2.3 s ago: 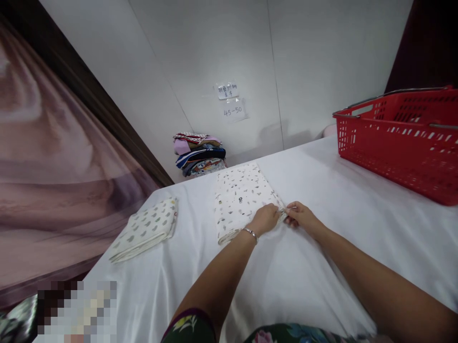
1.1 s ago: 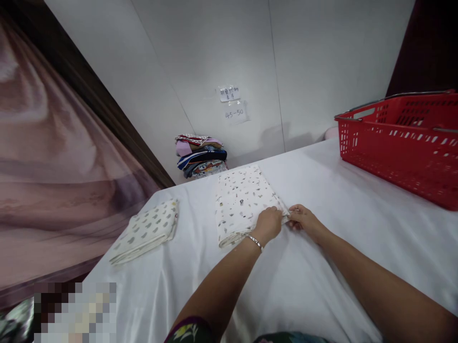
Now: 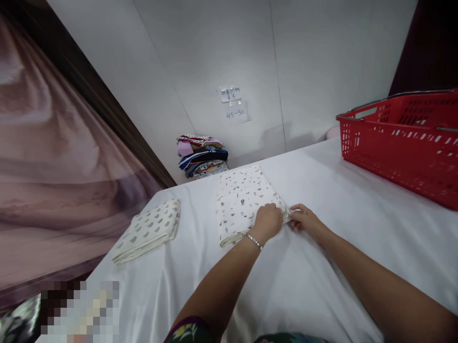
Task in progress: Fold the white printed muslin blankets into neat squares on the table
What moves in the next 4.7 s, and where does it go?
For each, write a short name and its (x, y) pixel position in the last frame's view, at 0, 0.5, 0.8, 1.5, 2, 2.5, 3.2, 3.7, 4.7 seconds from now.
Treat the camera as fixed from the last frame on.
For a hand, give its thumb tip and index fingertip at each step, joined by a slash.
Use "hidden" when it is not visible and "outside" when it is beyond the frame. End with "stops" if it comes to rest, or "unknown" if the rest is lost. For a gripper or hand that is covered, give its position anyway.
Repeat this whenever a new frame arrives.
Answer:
white muslin blanket with small printed motifs: (246, 201) (246, 200) (247, 201) (248, 202) (248, 201) (246, 204) (247, 206) (248, 210) (248, 210)
left hand: (281, 215)/(279, 217) (281, 219)/(281, 218) (282, 222)/(283, 220) (241, 232)/(246, 229) (221, 242)/(226, 234) (220, 251)/(219, 242) (215, 249)/(218, 241) (218, 263)/(224, 255) (237, 251)/(242, 247)

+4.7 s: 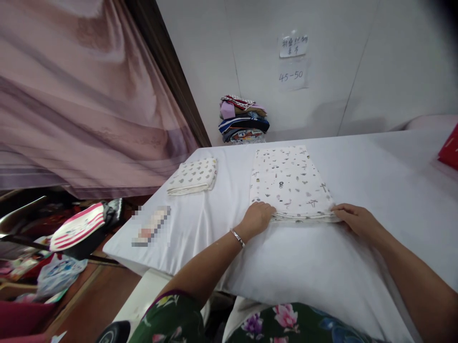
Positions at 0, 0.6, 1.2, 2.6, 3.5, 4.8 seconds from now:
left hand: (270, 215)/(275, 214) (277, 212)/(279, 210) (286, 218)/(287, 217) (292, 222)/(292, 223) (293, 213)/(295, 214) (314, 216)/(315, 218)

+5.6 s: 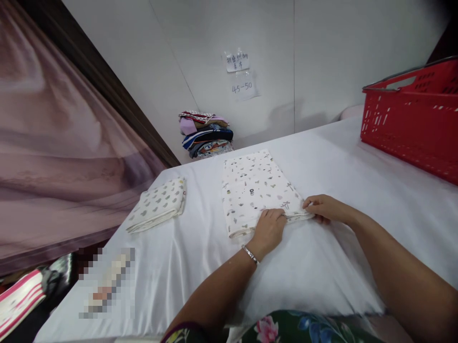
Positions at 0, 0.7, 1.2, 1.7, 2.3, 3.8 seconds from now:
left hand: (282, 222)/(285, 223) (288, 219)/(286, 218) (290, 220)/(285, 221) (284, 219)/(284, 223) (285, 224)/(286, 225) (232, 237)/(236, 228)
right hand: (308, 211)/(304, 211) (306, 212)/(304, 211) (304, 211)/(303, 211) (305, 211)/(304, 211) (302, 213)/(297, 212) (295, 223)/(287, 220)

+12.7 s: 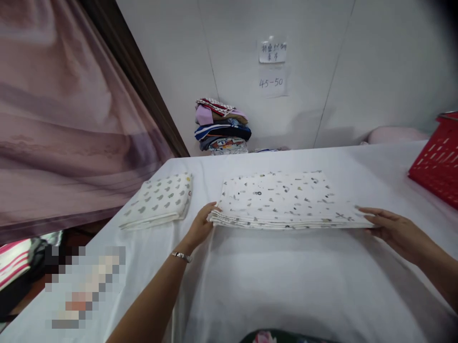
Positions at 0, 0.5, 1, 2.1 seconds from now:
white muslin blanket with small printed motifs: (283, 200) (283, 210) (288, 211) (287, 207)
left hand: (218, 222)/(222, 215) (212, 241)/(223, 230) (258, 240)/(262, 236) (277, 241)/(277, 240)
right hand: (361, 221)/(357, 213) (359, 233)/(354, 228) (327, 242)/(318, 239) (311, 238)/(305, 240)

